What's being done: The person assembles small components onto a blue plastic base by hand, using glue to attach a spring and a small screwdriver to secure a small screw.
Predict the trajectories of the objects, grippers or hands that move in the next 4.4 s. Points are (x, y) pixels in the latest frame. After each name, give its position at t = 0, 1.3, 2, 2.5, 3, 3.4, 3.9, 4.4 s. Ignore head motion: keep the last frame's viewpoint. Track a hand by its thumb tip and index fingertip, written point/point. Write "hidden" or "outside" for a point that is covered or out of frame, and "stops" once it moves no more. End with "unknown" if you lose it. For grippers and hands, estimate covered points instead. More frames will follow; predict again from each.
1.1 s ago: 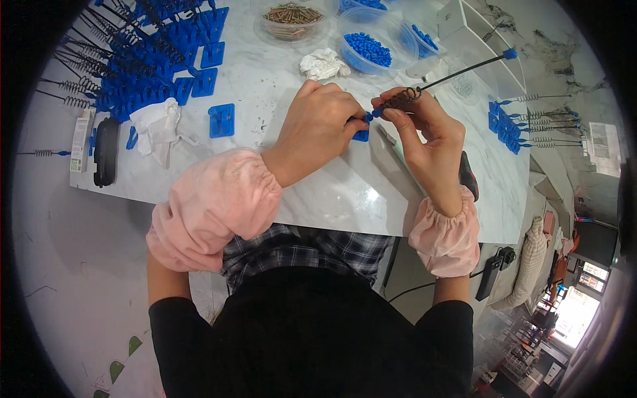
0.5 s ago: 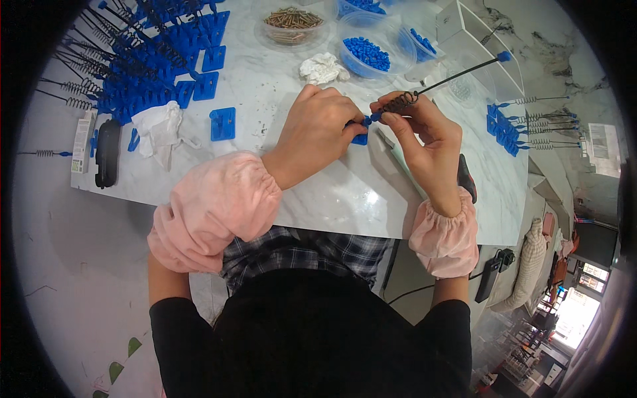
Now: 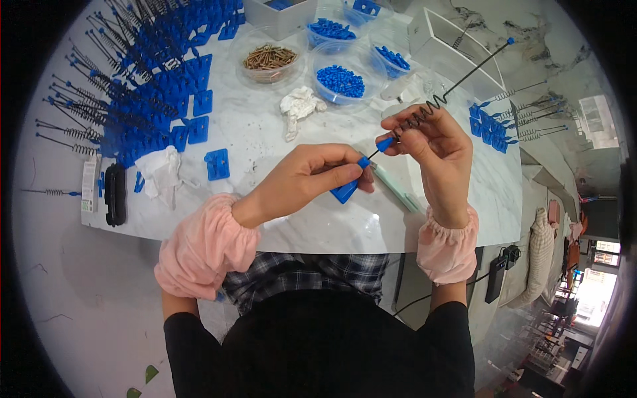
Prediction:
blue plastic base: (345, 189) (322, 199) (322, 197) (319, 197) (319, 196) (321, 196) (330, 179) (321, 200)
black spring rod with blue tips: (433, 105) (414, 125) (420, 125) (420, 127) (419, 122) (415, 122) (434, 157) (403, 186)
left hand: (359, 169)/(367, 179) (336, 180)/(340, 191) (336, 177)/(340, 184) (333, 179)/(336, 185) (334, 176)/(337, 184) (334, 177)/(337, 184) (323, 186)/(325, 180) (315, 207)/(315, 200)
right hand: (404, 132)/(399, 112) (380, 154)/(374, 137) (398, 147)/(389, 117) (402, 141)/(398, 119) (398, 140)/(397, 113) (367, 157)/(370, 128) (377, 186)/(371, 162) (372, 199)/(374, 186)

